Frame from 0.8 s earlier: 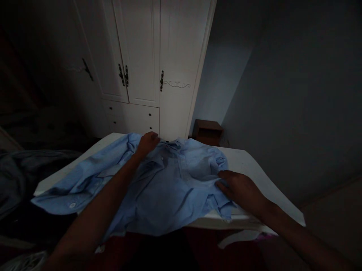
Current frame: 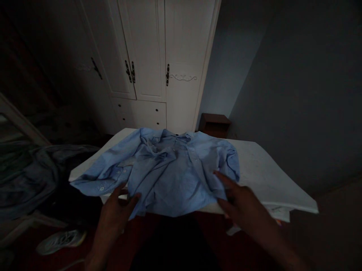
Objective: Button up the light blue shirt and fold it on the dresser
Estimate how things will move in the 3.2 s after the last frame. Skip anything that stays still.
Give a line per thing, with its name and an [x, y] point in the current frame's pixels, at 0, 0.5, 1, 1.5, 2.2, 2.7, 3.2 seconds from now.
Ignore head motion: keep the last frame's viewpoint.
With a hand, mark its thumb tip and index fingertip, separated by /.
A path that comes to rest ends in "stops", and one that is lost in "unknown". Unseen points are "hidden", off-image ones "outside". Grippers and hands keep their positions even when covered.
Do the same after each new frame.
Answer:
left hand: [140, 193]/[128, 184] [136, 199]/[130, 188] [149, 199]/[152, 193] [162, 166]/[160, 158] [159, 152]/[158, 146] [158, 152]/[158, 145] [160, 154]/[157, 148]
right hand: [216, 201]/[210, 177] [211, 191]/[203, 172] [217, 218]/[207, 196] [223, 204]/[213, 200] [222, 205]/[215, 197] [258, 221]/[252, 221] [239, 236]/[236, 217]

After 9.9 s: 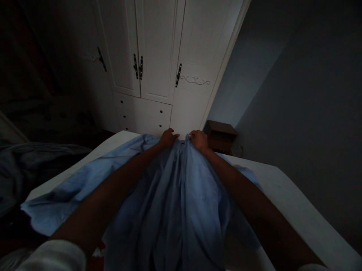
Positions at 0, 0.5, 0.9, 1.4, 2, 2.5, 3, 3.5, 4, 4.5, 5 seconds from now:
light blue button-up shirt: [173, 194] [171, 199] [171, 197] [174, 205] [173, 210] [173, 216] [172, 226] [173, 213] [177, 190] [179, 202] [188, 208]
left hand: [178, 134]/[174, 132] [171, 160]/[169, 155] [164, 171]/[158, 173] [170, 194]/[161, 192] [159, 203]/[152, 205] [162, 264]/[151, 265] [152, 262]/outside [154, 238]/[155, 239] [190, 209]/[191, 187] [174, 192]/[173, 190] [191, 196]/[182, 177]
right hand: [189, 136]/[189, 135] [197, 153]/[199, 145] [205, 159]/[205, 156] [174, 176]/[169, 170] [160, 164]/[166, 168] [165, 186]/[170, 178] [161, 186]/[164, 184] [186, 249]/[173, 217] [205, 241]/[203, 244] [200, 262]/[186, 227] [214, 244]/[204, 235]

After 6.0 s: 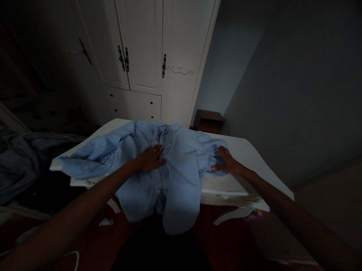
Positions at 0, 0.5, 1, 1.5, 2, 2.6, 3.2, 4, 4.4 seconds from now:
light blue button-up shirt: [169, 162] [168, 161] [163, 162] [160, 167] [163, 162] [163, 160] [159, 158] [160, 164] [160, 165]
left hand: [165, 160]/[165, 148] [162, 158]/[164, 148] [152, 140]/[156, 138] [140, 131]/[139, 126] [147, 123]/[147, 122] [153, 118]/[151, 119] [160, 123]/[160, 122] [156, 196]/[150, 191] [142, 199]/[145, 196]

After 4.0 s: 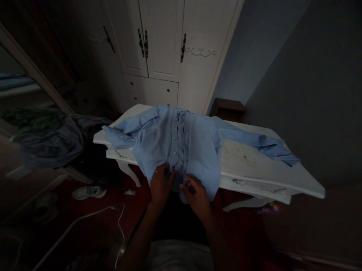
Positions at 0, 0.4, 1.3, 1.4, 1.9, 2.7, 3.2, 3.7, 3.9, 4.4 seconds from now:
left hand: [175, 171]/[169, 167] [163, 171]/[165, 170] [174, 168]/[169, 167] [173, 168]/[170, 168] [171, 181]/[172, 184] [172, 178]/[169, 178] [173, 177]/[178, 175] stops
right hand: [182, 184]/[183, 175] [186, 180]/[190, 173] [181, 175]/[183, 180] [179, 180]/[181, 185] [180, 182]/[178, 180] [184, 178]/[181, 179] [181, 179]/[178, 181] [182, 179]/[177, 181] [182, 179]/[177, 180] [181, 178]/[175, 178]

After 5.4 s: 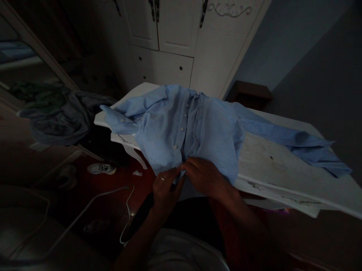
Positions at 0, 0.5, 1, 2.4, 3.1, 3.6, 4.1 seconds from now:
right hand: [187, 171]/[182, 173] [183, 170]/[181, 170] [187, 170]/[182, 169] [190, 171]/[185, 171] [192, 171]/[186, 173] [193, 167]/[185, 173] [193, 166]/[185, 161]

